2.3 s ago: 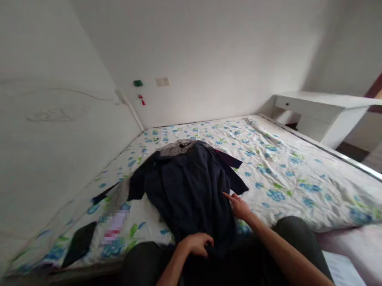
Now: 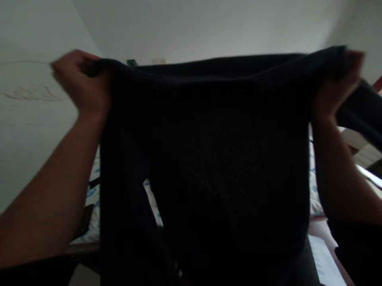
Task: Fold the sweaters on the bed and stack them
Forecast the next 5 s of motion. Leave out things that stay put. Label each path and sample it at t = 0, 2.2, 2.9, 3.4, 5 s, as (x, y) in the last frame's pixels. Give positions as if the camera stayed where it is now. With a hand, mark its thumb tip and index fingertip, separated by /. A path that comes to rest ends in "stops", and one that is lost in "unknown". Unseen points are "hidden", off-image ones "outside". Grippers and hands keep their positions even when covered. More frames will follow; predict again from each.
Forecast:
navy cable-knit sweater: (221, 167) (210, 185) (211, 185) (209, 186) (210, 191)
left hand: (87, 63)/(101, 80) (177, 211)/(166, 216) (178, 209)/(169, 211) (173, 177)/(170, 177) (137, 175)/(136, 175)
right hand: (311, 79)/(292, 75) (282, 177)/(282, 179) (250, 197)/(256, 195) (277, 163)/(279, 166) unknown

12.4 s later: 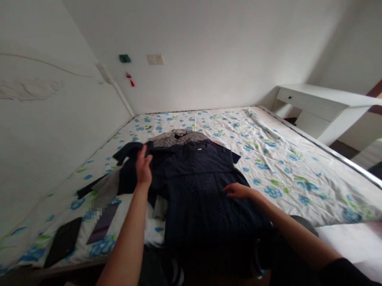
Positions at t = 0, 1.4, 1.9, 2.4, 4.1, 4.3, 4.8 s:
navy cable-knit sweater: hidden (208, 190) (208, 189) (209, 192) (215, 207) (214, 207) (214, 203)
right hand: (228, 196)/(222, 193) (238, 192)/(237, 187) (244, 189)/(248, 187) (250, 195)/(254, 192) (256, 186)/(253, 186) (250, 183)/(248, 184) (250, 189)/(251, 182)

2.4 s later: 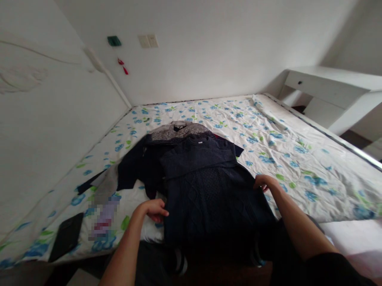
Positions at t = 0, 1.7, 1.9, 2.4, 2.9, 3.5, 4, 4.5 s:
navy cable-knit sweater: (210, 188) (216, 204) (215, 203) (215, 199) (213, 204) (215, 205) (212, 183) (215, 186)
left hand: (172, 216)/(164, 212) (165, 201)/(167, 199) (176, 193)/(178, 190) (217, 230)/(221, 210) (191, 254)/(201, 248) (179, 180)/(176, 180) (170, 162)/(167, 160) (177, 183)/(170, 177)
right hand: (253, 190)/(257, 187) (260, 182)/(256, 182) (253, 179)/(250, 179) (253, 184)/(254, 178) (253, 196)/(251, 186) (243, 180)/(246, 178) (249, 161)/(252, 158) (251, 184)/(255, 180)

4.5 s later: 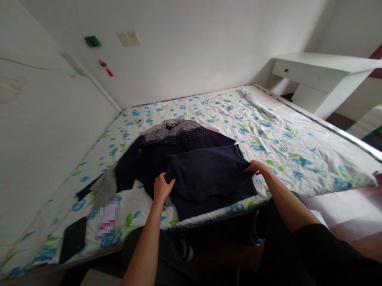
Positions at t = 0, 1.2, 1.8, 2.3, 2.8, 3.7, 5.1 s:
left hand: (174, 180)/(166, 175) (184, 209)/(174, 212) (202, 212)/(202, 209) (197, 211)/(201, 207) (177, 172)/(174, 171) (172, 161)/(172, 164) (195, 204)/(199, 201)
right hand: (243, 172)/(247, 168) (249, 183)/(252, 178) (235, 204)/(231, 200) (237, 202)/(235, 200) (240, 159)/(241, 160) (238, 154)/(239, 153) (231, 200)/(225, 196)

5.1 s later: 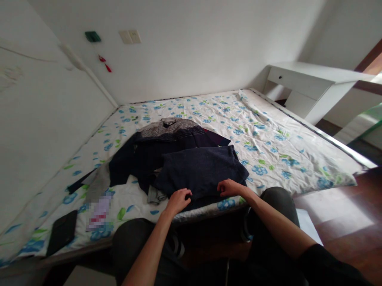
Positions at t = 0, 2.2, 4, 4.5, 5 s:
navy cable-knit sweater: (202, 175) (207, 182) (205, 181) (211, 157) (302, 155)
right hand: (223, 197)/(218, 193) (242, 180)/(245, 178) (233, 157)/(235, 154) (261, 135)/(263, 132) unknown

